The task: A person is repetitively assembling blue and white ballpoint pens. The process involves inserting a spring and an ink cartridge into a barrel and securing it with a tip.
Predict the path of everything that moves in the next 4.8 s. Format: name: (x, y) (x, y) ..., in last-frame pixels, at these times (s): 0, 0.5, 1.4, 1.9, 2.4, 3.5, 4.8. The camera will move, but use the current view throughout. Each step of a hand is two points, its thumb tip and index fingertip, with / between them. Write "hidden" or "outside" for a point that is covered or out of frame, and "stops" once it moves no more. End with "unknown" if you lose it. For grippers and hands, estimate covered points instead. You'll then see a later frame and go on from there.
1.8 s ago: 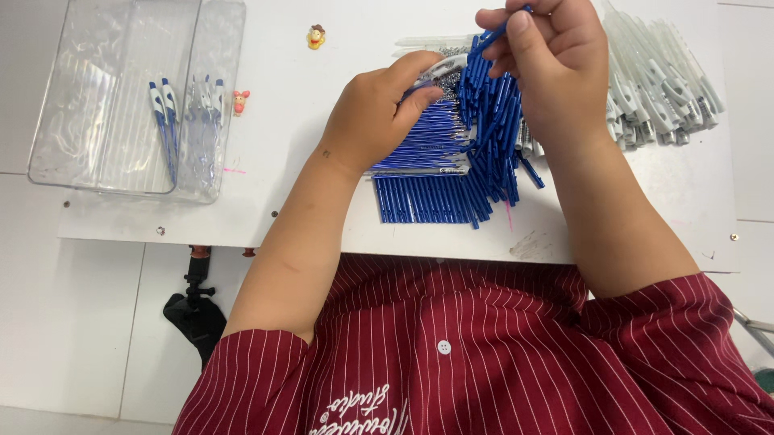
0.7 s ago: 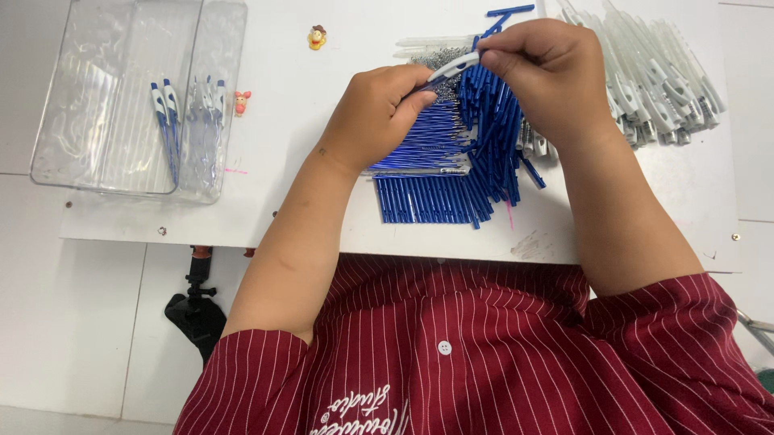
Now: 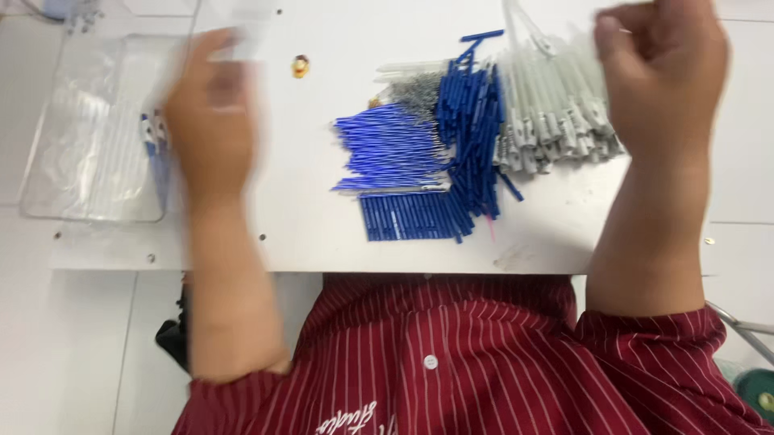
clear pen barrel with white clip: hidden (645, 112) (475, 117) (375, 64) (398, 79) (396, 80) (392, 87)
small metal spring: hidden hidden hidden hidden (442, 60) (421, 80) hidden
left hand: (245, 77)/(235, 41) (150, 127)/(135, 121) (454, 139)/(459, 96) (364, 83)/(370, 63) (386, 94)/(397, 77) (404, 101)/(402, 103) (388, 102)/(385, 109)
right hand: (600, 29)/(601, 16) (619, 125)/(642, 104) (502, 116)/(507, 99) (448, 83)/(439, 85) (455, 53)/(443, 48) (426, 82)/(432, 97) (421, 112)/(418, 107)

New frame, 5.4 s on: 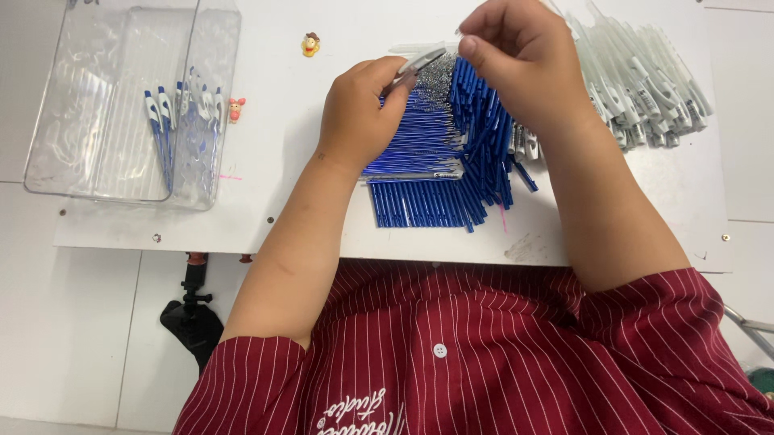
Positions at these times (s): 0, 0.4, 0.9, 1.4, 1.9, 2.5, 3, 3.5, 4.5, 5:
clear pen barrel with white clip: (410, 69) (413, 69) (413, 68) (388, 46) (384, 39) (409, 61) (405, 57) (414, 69) stops
small metal spring: (458, 33) (453, 50) hidden hidden hidden hidden hidden hidden hidden hidden
blue pen plunger tube: hidden hidden hidden hidden hidden hidden hidden (479, 129) (481, 33) (513, 28)
left hand: (409, 78)/(413, 83) (413, 79)/(413, 86) (417, 75)/(413, 90) (391, 66)/(390, 64) (385, 56)/(396, 61) (406, 77)/(423, 65) (402, 73)/(410, 66) (404, 82)/(409, 79) (409, 82)/(420, 75) (409, 82)/(422, 76)
right hand: (464, 40)/(463, 29) (463, 49)/(457, 51) (453, 55)/(454, 56) (410, 132)/(414, 137) (481, 35)/(479, 48) (508, 7)/(501, 1) (452, 100)/(451, 85) (483, 139)/(462, 140) (491, 32)/(485, 22) (523, 7)/(513, 21)

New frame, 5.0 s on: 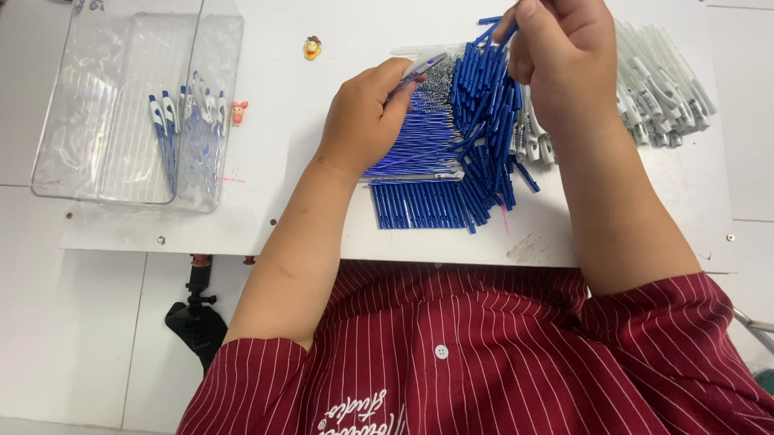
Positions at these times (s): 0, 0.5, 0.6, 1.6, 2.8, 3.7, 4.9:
clear pen barrel with white clip: (415, 73) (420, 73) (420, 73) (433, 89) (437, 72) stops
blue pen plunger tube: (512, 29) (492, 50) (497, 49) hidden (485, 38) (484, 44) (475, 54)
left hand: (409, 84)/(422, 78) (414, 87)/(426, 81) (413, 86)/(426, 78) (419, 103)/(434, 87) (427, 96)/(410, 116) (431, 99)/(407, 121) (428, 100)/(403, 120)
right hand: (521, 8)/(512, 22) (469, 51)/(474, 55) (475, 43)/(479, 48) (470, 53)/(452, 36) (501, 14)/(492, 31) (503, 27)/(494, 51) (484, 48)/(471, 45)

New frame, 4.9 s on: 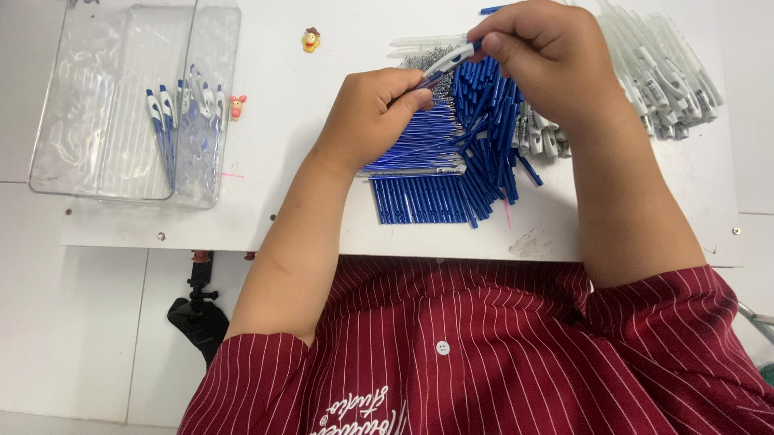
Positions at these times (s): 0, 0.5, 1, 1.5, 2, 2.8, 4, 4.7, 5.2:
clear pen barrel with white clip: (439, 68) (439, 68) (139, 82) hidden hidden hidden hidden hidden hidden
clear pen barrel with white clip: hidden hidden hidden (600, 124) (470, 104) (404, 58) (436, 91) (431, 75) (434, 75)
thin blue ink cartridge: hidden hidden hidden hidden hidden hidden (430, 74) (522, 30) (476, 52)
left hand: (428, 94)/(402, 115) (427, 89)/(412, 99) (125, 113)/(125, 118) (170, 88)/(164, 59) (453, 94)/(475, 65) (390, 71)/(401, 57) (418, 98)/(433, 83) (427, 88)/(434, 68) (431, 92)/(438, 70)
right hand: (485, 39)/(472, 36) (481, 36)/(477, 51) (623, 74)/(627, 75) (615, 122)/(612, 128) (483, 107)/(490, 108) (445, 141)/(437, 142) (466, 82)/(469, 92) (514, 32)/(520, 27) (454, 84)/(459, 54)

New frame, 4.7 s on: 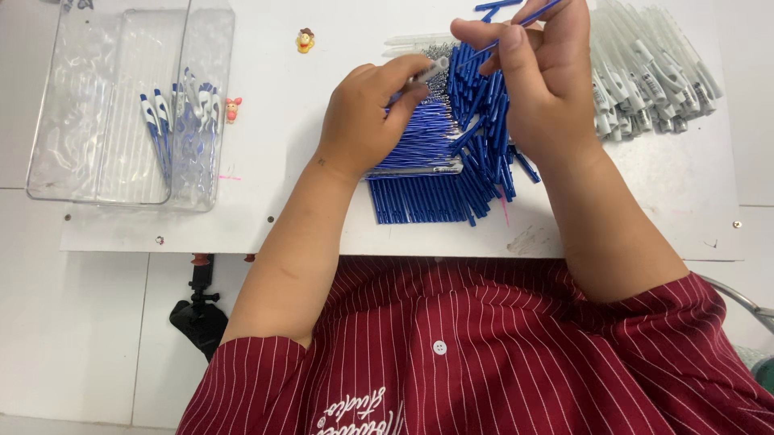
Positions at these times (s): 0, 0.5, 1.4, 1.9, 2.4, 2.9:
thin blue ink cartridge: (518, 25) (472, 50) hidden hidden hidden hidden
blue pen plunger tube: hidden hidden hidden (470, 62) (506, 22) (479, 41)
left hand: (423, 87)/(429, 66) (427, 91)/(434, 68) (418, 88)/(413, 82) (419, 81)/(423, 67) (416, 87)/(421, 56) (421, 87)/(423, 67)
right hand: (510, 28)/(516, 22) (450, 82)/(455, 51) (470, 143)/(460, 140) (467, 76)/(456, 65) (514, 24)/(510, 12) (481, 43)/(473, 37)

